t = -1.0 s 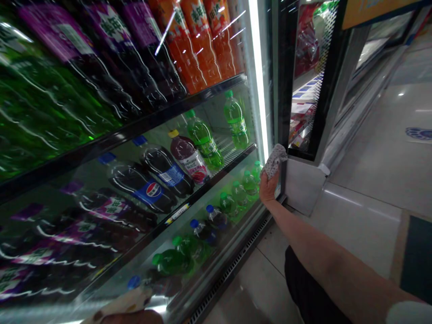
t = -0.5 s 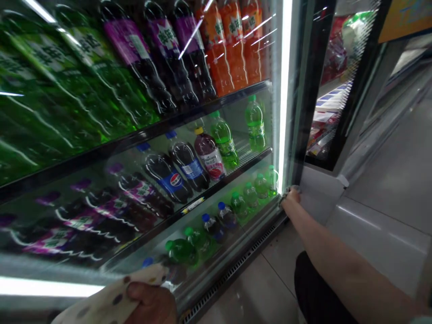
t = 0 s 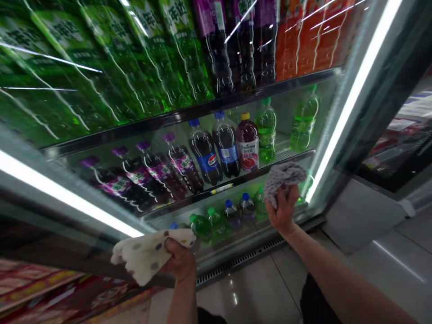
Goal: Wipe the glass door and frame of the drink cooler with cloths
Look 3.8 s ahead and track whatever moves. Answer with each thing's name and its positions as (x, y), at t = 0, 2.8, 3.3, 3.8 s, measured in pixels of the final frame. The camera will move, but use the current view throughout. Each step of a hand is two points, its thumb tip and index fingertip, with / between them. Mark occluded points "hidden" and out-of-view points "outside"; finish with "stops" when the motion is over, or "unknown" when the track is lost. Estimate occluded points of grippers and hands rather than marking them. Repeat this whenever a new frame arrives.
gray speckled cloth: (283, 179) (337, 174) (297, 177) (290, 190)
cream polka-dot cloth: (150, 253) hidden hidden (188, 234)
right hand: (266, 202)/(274, 188) (317, 188)/(345, 172) (282, 206)/(291, 188) (277, 215)/(281, 199)

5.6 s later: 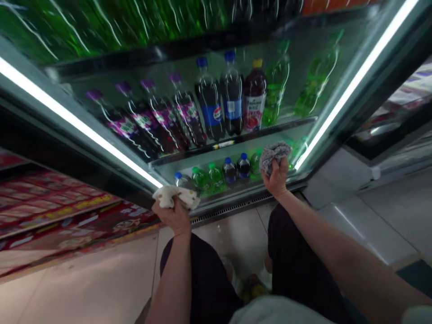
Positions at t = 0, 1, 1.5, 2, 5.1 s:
gray speckled cloth: (275, 156) (241, 117) (368, 93) (329, 67) (220, 186)
right hand: (262, 171)/(270, 158) (246, 143)/(246, 126) (346, 100)/(360, 93) (298, 90)/(321, 75) (321, 217)/(326, 221)

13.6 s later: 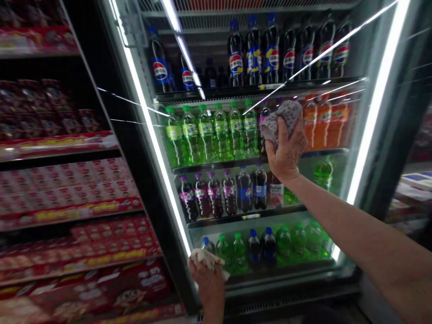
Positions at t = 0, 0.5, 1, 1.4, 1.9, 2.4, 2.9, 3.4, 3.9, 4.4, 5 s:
gray speckled cloth: (281, 121) (194, 168) (184, 238) (248, 166) (374, 141) (313, 170) (258, 195) (268, 237) (347, 244) (347, 248) (349, 249)
cream polka-dot cloth: hidden (208, 263) (213, 265) (208, 262) (208, 260) (208, 257) (209, 259) (210, 258) (211, 259) (214, 251) (218, 223)
right hand: (266, 142)/(280, 119) (193, 187)/(176, 175) (188, 254)/(183, 252) (250, 183)/(239, 173) (353, 155)/(371, 141) unknown

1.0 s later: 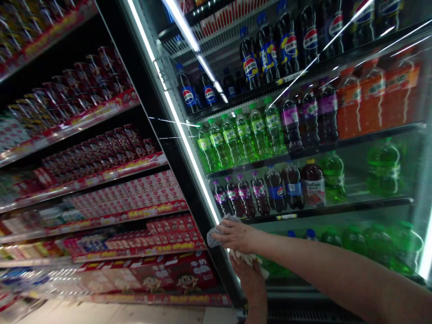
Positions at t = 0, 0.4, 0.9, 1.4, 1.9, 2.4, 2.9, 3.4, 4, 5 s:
gray speckled cloth: (221, 232) (274, 164) outside (359, 159) (289, 192) (308, 237) outside outside outside outside
cream polka-dot cloth: (251, 260) (245, 256) (245, 254) (245, 252) (246, 254) (247, 253) (248, 254) (249, 246) (250, 220) (234, 206)
right hand: (227, 246)/(223, 245) (278, 181)/(264, 172) (427, 131)/outside unknown

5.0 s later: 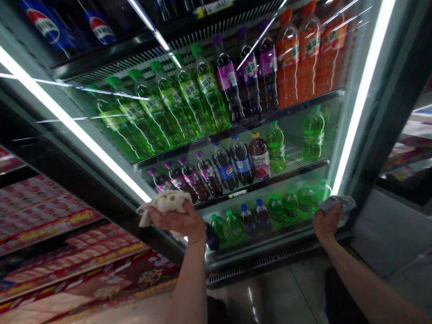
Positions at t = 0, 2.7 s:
gray speckled cloth: (337, 205) (282, 211)
right hand: (318, 211)/(339, 202) (274, 223)/(273, 213)

